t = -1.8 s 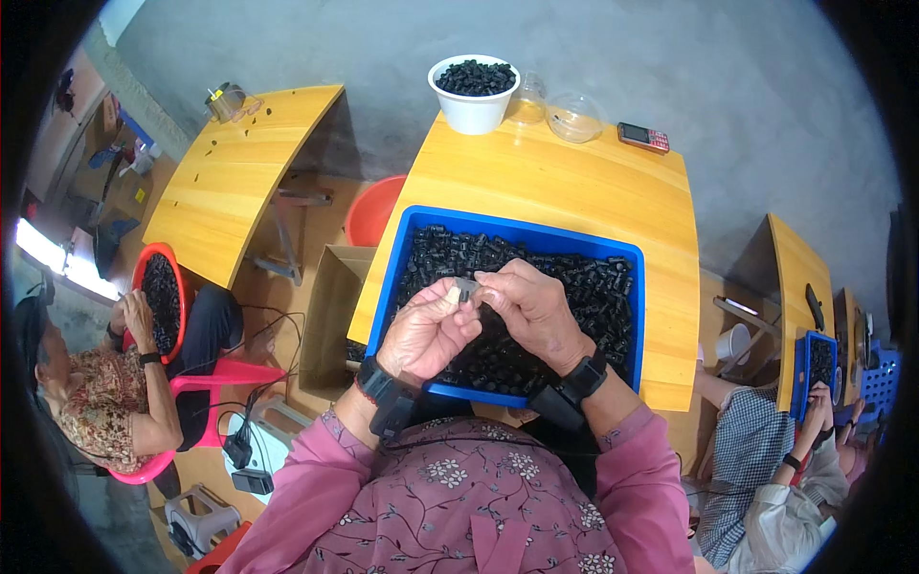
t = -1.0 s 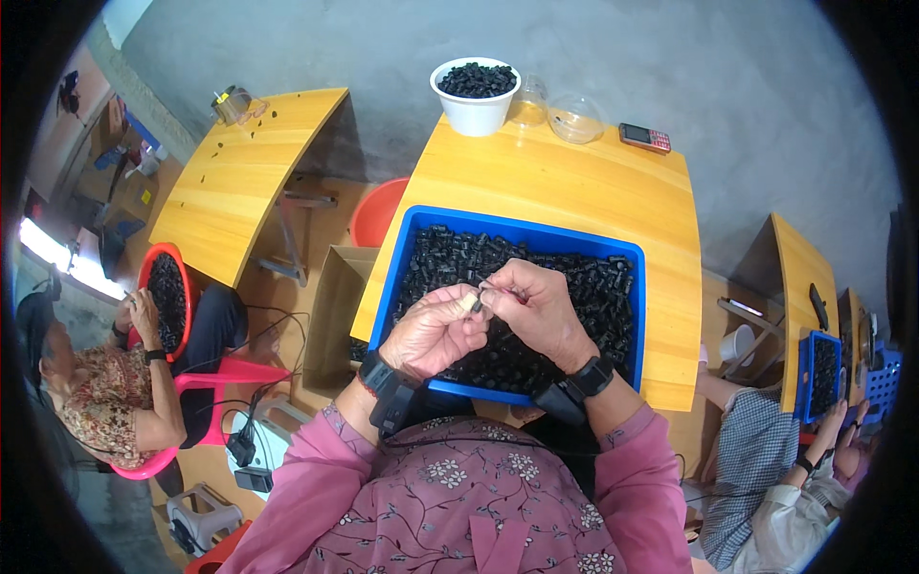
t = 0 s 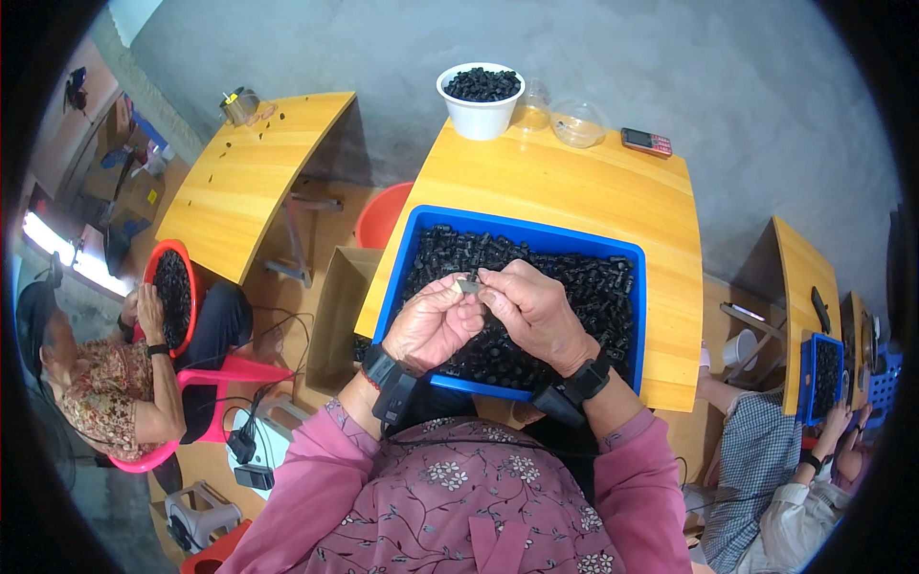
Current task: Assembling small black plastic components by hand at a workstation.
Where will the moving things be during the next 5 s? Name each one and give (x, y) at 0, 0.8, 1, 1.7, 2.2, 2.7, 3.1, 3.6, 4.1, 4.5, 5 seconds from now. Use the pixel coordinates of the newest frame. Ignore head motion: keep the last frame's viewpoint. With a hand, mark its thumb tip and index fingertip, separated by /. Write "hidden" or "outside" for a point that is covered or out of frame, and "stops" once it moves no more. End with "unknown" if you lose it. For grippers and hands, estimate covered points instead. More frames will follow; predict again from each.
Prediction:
small knife with pink handle: (475, 288) (480, 284) (504, 269) (476, 299) (500, 290) (510, 291) (511, 282) (504, 279) (502, 285) (495, 293) (466, 300)
small black plastic component: (472, 280) (470, 284) (447, 277) hidden hidden hidden hidden hidden hidden hidden hidden
left hand: (457, 281)/(466, 282) (459, 283)/(465, 284) (434, 278)/(440, 273) (329, 309)/(335, 308) (417, 293)/(434, 289) (463, 294)/(469, 289) (462, 297)/(466, 291) (467, 299)/(477, 297) (463, 296)/(472, 295) (462, 299)/(470, 297) (453, 295)/(457, 288)
right hand: (492, 295)/(486, 277) (495, 289)/(491, 274) (500, 278)/(500, 261) (483, 307)/(481, 299) (486, 300)/(489, 291) (489, 298)/(491, 283) (491, 293)/(489, 286) (489, 293)/(489, 287) (486, 298)/(487, 289) (487, 301)/(485, 294) (482, 305)/(472, 286)

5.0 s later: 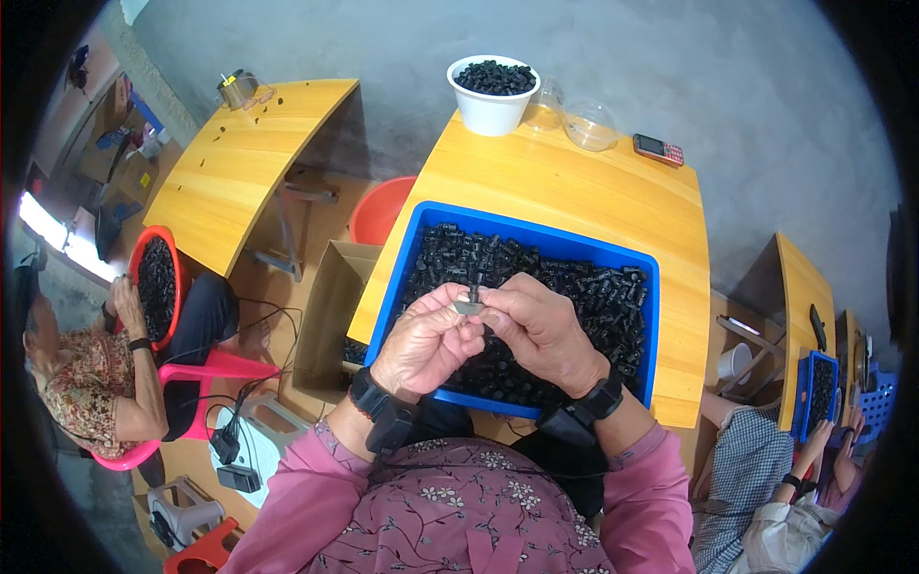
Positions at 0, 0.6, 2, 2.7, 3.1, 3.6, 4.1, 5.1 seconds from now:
small knife with pink handle: (475, 309) (473, 309) (468, 313) (499, 310) (503, 295) (498, 310) (490, 315) (516, 303)
small black plastic component: (474, 294) (472, 296) (468, 300) (470, 315) (475, 314) (330, 281) hidden hidden
left hand: (460, 302)/(465, 294) (456, 301)/(464, 298) (455, 310)/(464, 303) (461, 306)/(469, 310) (462, 310)/(471, 311) (318, 286)/(322, 281) (311, 293)/(311, 288) (474, 299)/(474, 296)
right hand: (493, 315)/(483, 294) (490, 316)/(482, 297) (485, 319)/(478, 301) (486, 318)/(483, 302) (496, 304)/(495, 300) (506, 319)/(511, 316) (508, 321)/(507, 319) (498, 309)/(497, 292)

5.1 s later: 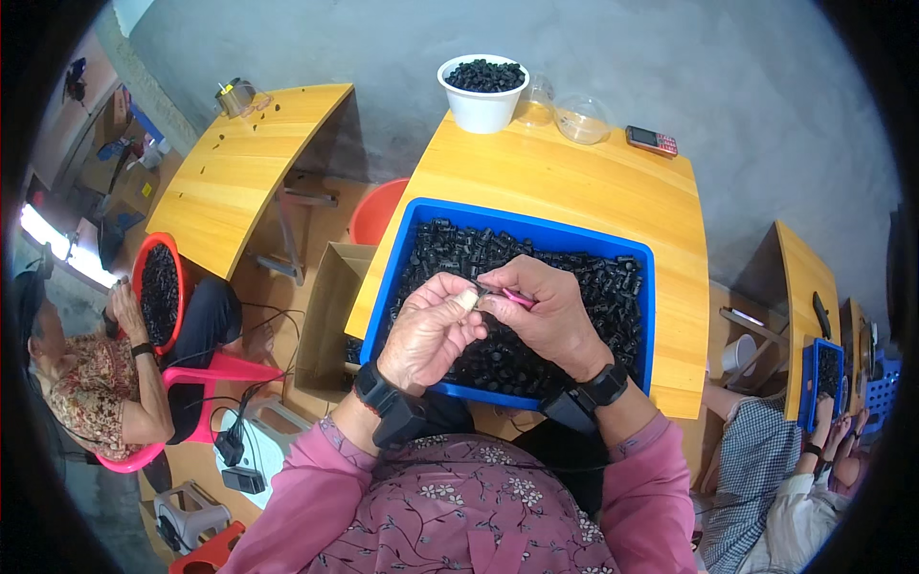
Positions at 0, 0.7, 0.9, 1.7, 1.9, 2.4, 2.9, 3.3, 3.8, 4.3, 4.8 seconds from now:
small knife with pink handle: (507, 294) (509, 285) (510, 277) (504, 268) (479, 289) (471, 294) (474, 292) (470, 294) (470, 294) (498, 261) (506, 293)
small black plastic component: (480, 297) (488, 305) (485, 301) (479, 292) (475, 285) (469, 282) (470, 282) (467, 282) (469, 282) (471, 284) (478, 297)
left hand: (466, 292)/(466, 289) (474, 298)/(483, 297) (468, 297)/(479, 296) (465, 293)/(480, 294) (461, 293)/(472, 289) (457, 295)/(465, 288) (457, 291)/(463, 290) (456, 297)/(467, 286) (457, 294)/(466, 288) (457, 290)/(463, 291) (465, 294)/(476, 295)
right hand: (489, 300)/(487, 283) (498, 293)/(496, 290) (499, 290)/(497, 284) (507, 280)/(497, 274) (499, 296)/(490, 278) (492, 301)/(479, 283) (493, 298)/(485, 279) (490, 303)/(480, 284) (490, 302)/(478, 281) (500, 283)/(500, 261) (490, 298)/(490, 289)

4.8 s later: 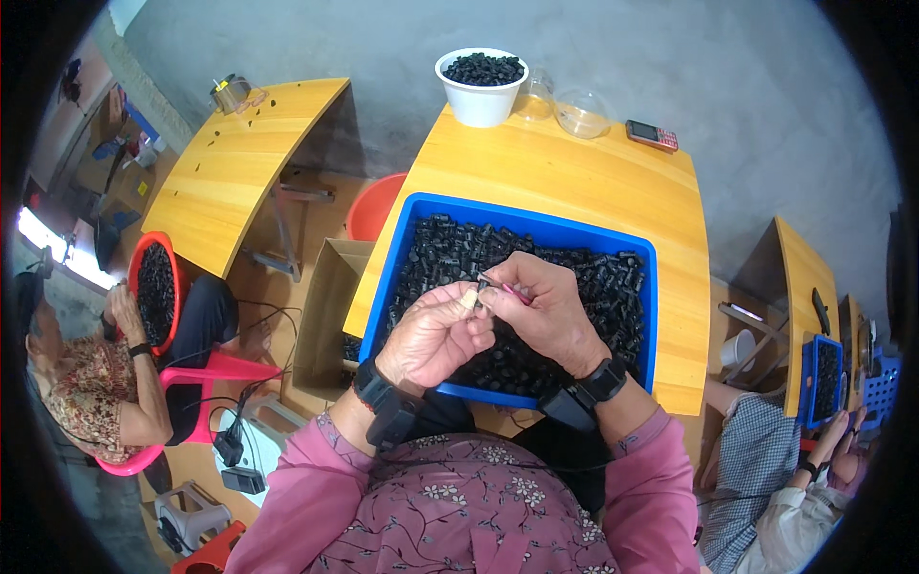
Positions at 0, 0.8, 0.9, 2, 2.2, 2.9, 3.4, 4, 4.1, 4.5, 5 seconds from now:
small knife with pink handle: (508, 290) (498, 291) (497, 292) (516, 289) (508, 296) (472, 292) (465, 300) (461, 303) (461, 302) (481, 282) (494, 292)
small black plastic component: (480, 294) (332, 259) (324, 264) hidden hidden hidden hidden hidden hidden hidden hidden
left hand: (467, 292)/(477, 292) (331, 270)/(335, 266) (320, 273)/(323, 270) (454, 294)/(459, 290) (458, 296)/(460, 291) (448, 295)/(456, 283) (447, 301)/(454, 287) (440, 297)/(448, 285) (441, 298)/(448, 287) (443, 296)/(453, 288) (454, 304)/(467, 302)
right hand: (492, 296)/(492, 286) (511, 299)/(508, 290) (509, 302)/(508, 294) (494, 294)/(494, 282) (488, 299)/(488, 284) (489, 298)/(481, 283) (483, 306)/(470, 290) (479, 309)/(468, 293) (478, 309)/(468, 291) (489, 297)/(482, 278) (485, 301)/(483, 296)

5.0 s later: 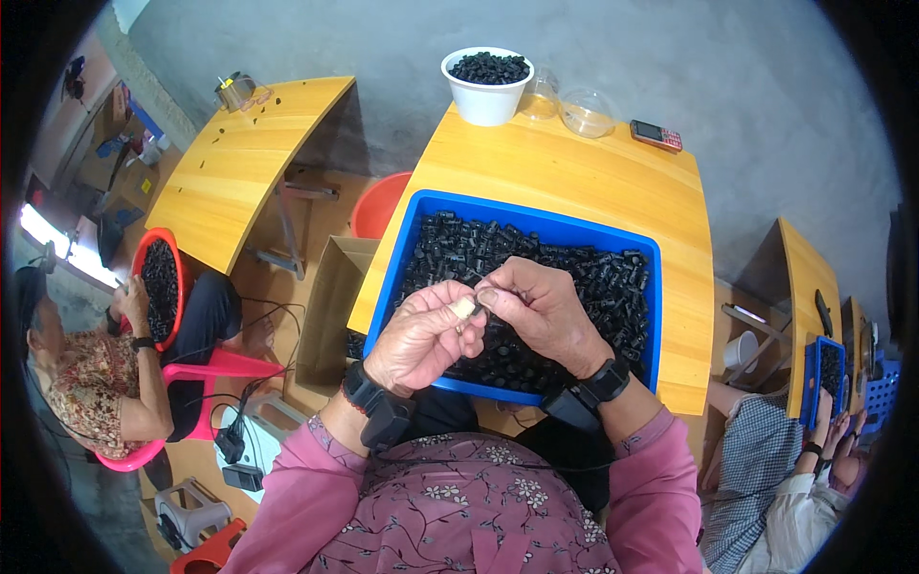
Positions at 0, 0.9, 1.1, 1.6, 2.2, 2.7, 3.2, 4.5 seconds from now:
small knife with pink handle: (498, 287) (504, 270) (548, 251) (513, 276) (507, 277) (505, 290) (527, 274) (520, 269)
small black plastic component: (477, 306) (471, 299) (454, 287) (312, 279) hidden hidden hidden hidden
left hand: (459, 299)/(472, 297) (457, 294)/(464, 294) (442, 287)/(446, 282) (305, 284)/(308, 282) (309, 274)/(313, 271) (436, 272)/(442, 261) (467, 270)/(468, 260) (477, 287)/(483, 288)
right hand: (489, 297)/(487, 291) (492, 288)/(490, 283) (528, 254)/(530, 245) (517, 288)/(521, 279) (514, 291)/(512, 273) (516, 299)/(514, 291) (505, 286)/(512, 272) (499, 277)/(502, 275)

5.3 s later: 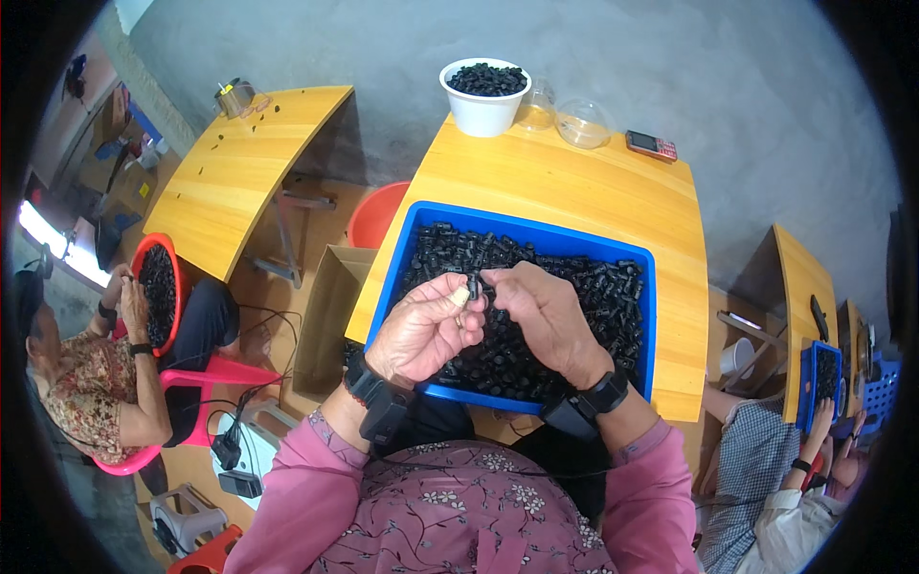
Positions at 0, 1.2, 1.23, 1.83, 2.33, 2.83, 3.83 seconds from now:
small knife with pink handle: (487, 287) (473, 297) (473, 297) (499, 268) (506, 286) (471, 298) (474, 291)
left hand: (458, 293)/(466, 282) (455, 292)/(461, 281) (455, 292)/(462, 281) (457, 286)/(468, 283) (468, 298)/(480, 295) (456, 294)/(464, 283) (452, 289)/(461, 280)
right hand: (500, 288)/(493, 277) (490, 305)/(482, 287) (490, 305)/(482, 286) (499, 284)/(499, 269) (493, 297)/(493, 287) (490, 305)/(480, 285) (489, 303)/(482, 288)

